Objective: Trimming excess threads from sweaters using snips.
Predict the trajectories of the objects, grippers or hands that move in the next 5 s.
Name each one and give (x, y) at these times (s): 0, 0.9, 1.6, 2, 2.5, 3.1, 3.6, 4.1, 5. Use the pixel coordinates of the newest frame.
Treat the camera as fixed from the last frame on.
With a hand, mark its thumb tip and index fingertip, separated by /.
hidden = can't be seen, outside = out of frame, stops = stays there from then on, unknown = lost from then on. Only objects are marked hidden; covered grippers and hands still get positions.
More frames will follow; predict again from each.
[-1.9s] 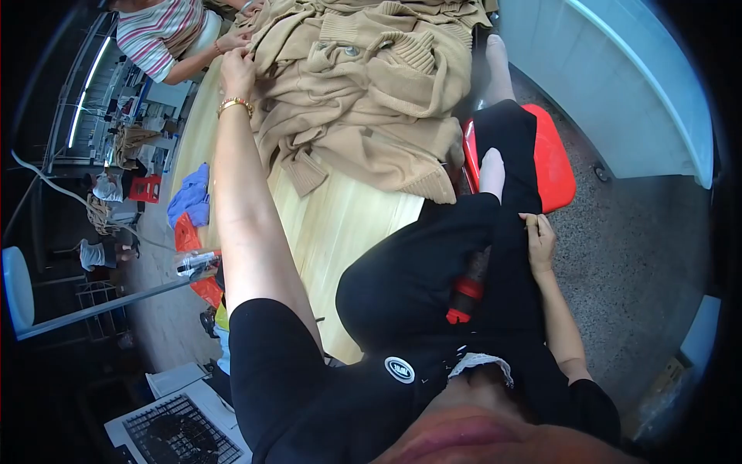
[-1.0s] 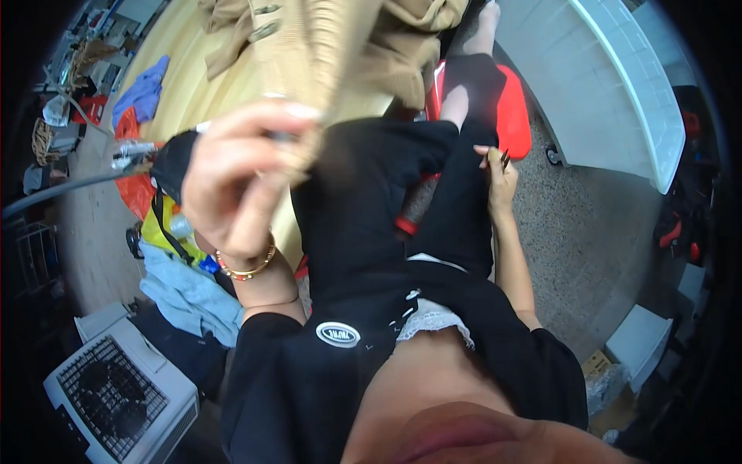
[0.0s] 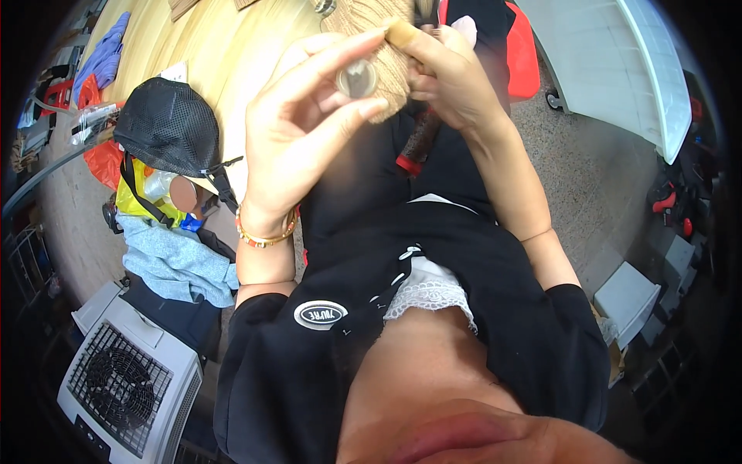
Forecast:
tan knit buttoned cardigan: (371, 35) (382, 68) (347, 72) (342, 71) (319, 88) (322, 67) (325, 71) (325, 73) (336, 40)
metal thread snips: (458, 57) (440, 57) (380, 39) (406, 59) (351, 77) (330, 107) (323, 120) (310, 127) (367, 124)
left hand: (373, 107)/(376, 38) (345, 96)/(348, 81) (321, 118)/(314, 92) (310, 116)/(307, 107) (310, 117)/(309, 113) (301, 120)/(287, 111) (288, 126)/(266, 119) (284, 133)/(266, 132) (269, 50)/(288, 38)
right hand: (394, 27)/(404, 68) (398, 76)/(398, 101) (370, 56)/(345, 103) (373, 81)/(377, 102) (343, 89)/(325, 43) (346, 123)/(318, 84) (345, 131)/(316, 96) (338, 137)/(312, 103) (358, 123)/(339, 87)

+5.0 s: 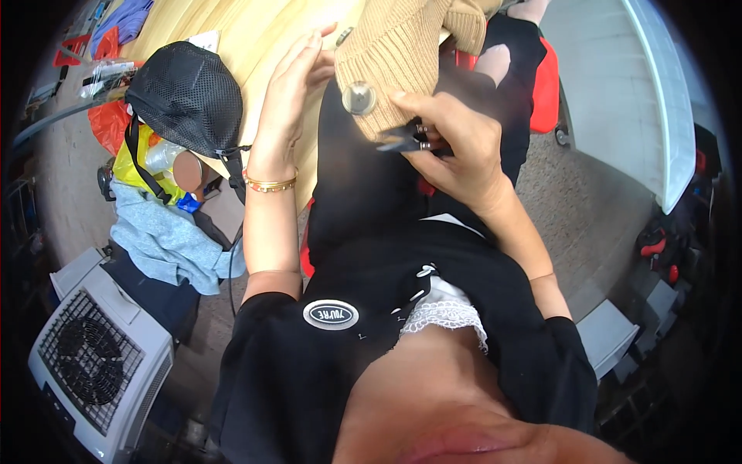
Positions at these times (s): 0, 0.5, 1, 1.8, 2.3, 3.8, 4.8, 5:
tan knit buttoned cardigan: (397, 46) (412, 68) (407, 90) (394, 61) (392, 53) (394, 23) (385, 114) (392, 109)
metal thread snips: (412, 138) (478, 198) (447, 184) (397, 109) (378, 89) (396, 84) (438, 181) (440, 183)
left hand: (317, 39)/(336, 31) (297, 58)/(342, 46) (355, 129)/(338, 81) (327, 106)/(323, 100) (309, 79)/(304, 66) (295, 24)/(306, 20) (307, 127)/(310, 97) (305, 130)/(315, 102)
right hand: (399, 134)/(395, 95) (463, 195)/(443, 177) (455, 179)/(426, 162) (415, 126)/(384, 87) (383, 110)/(363, 66) (381, 117)/(388, 76) (443, 186)/(429, 172) (442, 189)/(425, 172)

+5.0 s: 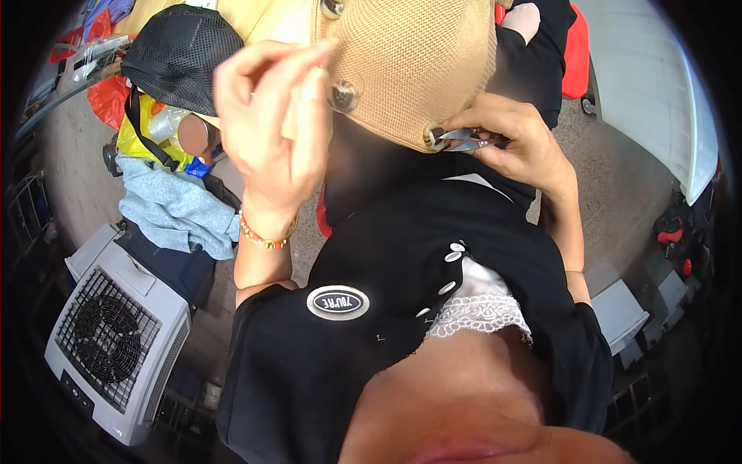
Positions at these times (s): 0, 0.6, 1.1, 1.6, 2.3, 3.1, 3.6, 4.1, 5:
tan knit buttoned cardigan: (415, 56) (386, 42) (384, 40) (372, 42) (365, 37) (399, 37) (396, 42) (396, 46) (414, 8)
metal thread snips: (470, 139) (426, 88) (370, 95) (354, 92) (343, 92) (398, 112) (409, 103) (406, 101) (423, 64)
left hand: (314, 76)/(325, 43) (344, 83)/(337, 76) (325, 89)/(314, 81) (305, 89)/(298, 79) (306, 83)/(300, 76) (269, 33)/(265, 15) (341, 96)/(337, 76) (337, 97)/(337, 83) outside
right hand: (472, 146)/(453, 126) (431, 114)/(419, 67) (402, 115)/(368, 71) (391, 107)/(387, 90) (368, 111)/(358, 79) (411, 133)/(396, 94) (417, 124)/(400, 84) (426, 118)/(399, 84) (429, 86)/(414, 39)

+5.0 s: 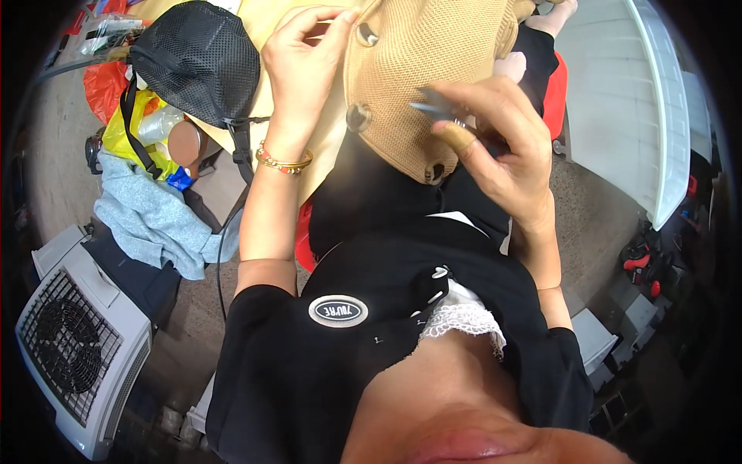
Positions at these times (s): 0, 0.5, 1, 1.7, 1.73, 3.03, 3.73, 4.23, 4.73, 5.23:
tan knit buttoned cardigan: (429, 52) (415, 69) (418, 71) (422, 59) (422, 58) outside outside outside (454, 11) (437, 0)
metal thread snips: (443, 108) (444, 38) (404, 17) (422, 1) (422, 0) outside outside (423, 1) (445, 54) (482, 110)
left hand: (349, 18)/(344, 5) (318, 5)/outside outside outside outside outside outside outside outside (221, 8)/outside
right hand: (443, 128)/(442, 85) (442, 62)/(444, 23) (422, 35)/outside (419, 22)/outside (418, 21)/outside (424, 8)/outside (430, 3)/outside (420, 15)/outside (429, 60)/(442, 42) (444, 114)/(464, 119)

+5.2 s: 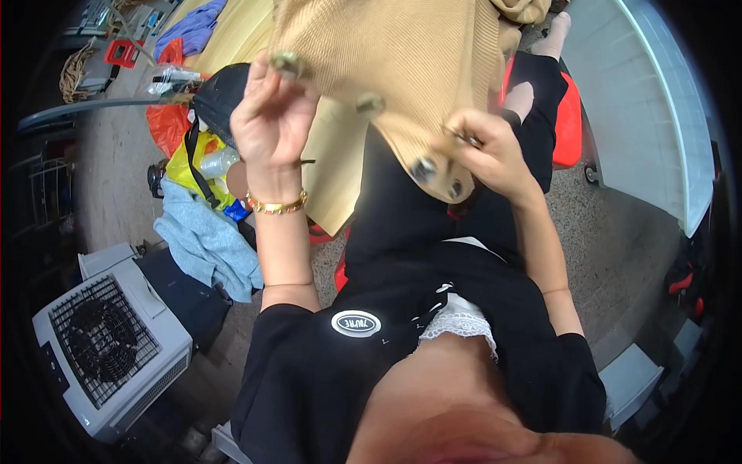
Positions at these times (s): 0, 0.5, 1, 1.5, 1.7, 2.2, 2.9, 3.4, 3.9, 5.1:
tan knit buttoned cardigan: (406, 58) (421, 113) (421, 116) (414, 117) (414, 126) (407, 127) (407, 127) (407, 127) (407, 127) (389, 134)
metal thread snips: (466, 138) (485, 180) (478, 145) (436, 105) (414, 101) (415, 97) (396, 101) (401, 97) (402, 98) (376, 109)
left hand: (263, 82)/(264, 51) (315, 123)/(329, 101) (340, 120)/(337, 103) (371, 134)/(365, 128) (365, 134)/(358, 127) (377, 140)/(370, 128) (343, 126)/(342, 122) (367, 138)/(367, 138) (348, 128)/(347, 127) (331, 85)/(328, 86)
right hand: (435, 146)/(453, 148) (464, 198)/(468, 190) (464, 147)/(452, 129) (430, 126)/(420, 90) (419, 121)/(398, 87) (429, 114)/(399, 84) (412, 120)/(389, 91) (418, 115)/(399, 86) (418, 116)/(402, 88) (396, 120)/(373, 97)

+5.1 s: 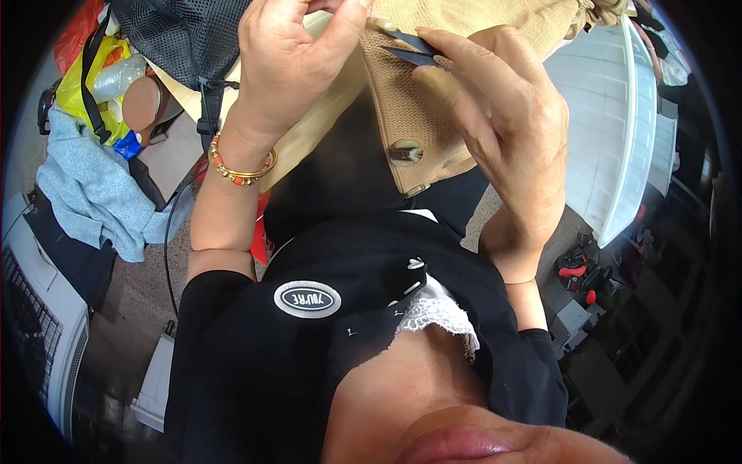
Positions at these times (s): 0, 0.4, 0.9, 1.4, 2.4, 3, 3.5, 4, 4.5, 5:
tan knit buttoned cardigan: (417, 90) (410, 85) (418, 83) (423, 88) (435, 89) (424, 82) (478, 26) (485, 23) (492, 28) (492, 28)
metal thread snips: (420, 51) (410, 42) (408, 40) (415, 37) (460, 65) (428, 48) (447, 70) stops
left hand: outside outside (360, 3)/outside (345, 3)/outside (367, 33)/(381, 37) (357, 34)/(383, 17) outside outside outside (385, 11)/outside
right hand: (440, 79)/(428, 35) (423, 69)/(421, 28) (422, 64)/(422, 26) (431, 51)/(433, 36) (485, 99)/(472, 49) (462, 82)/(437, 32) (448, 96)/(454, 53) (454, 94)/(458, 50) (459, 95)/(456, 49) (449, 94)/(453, 49)

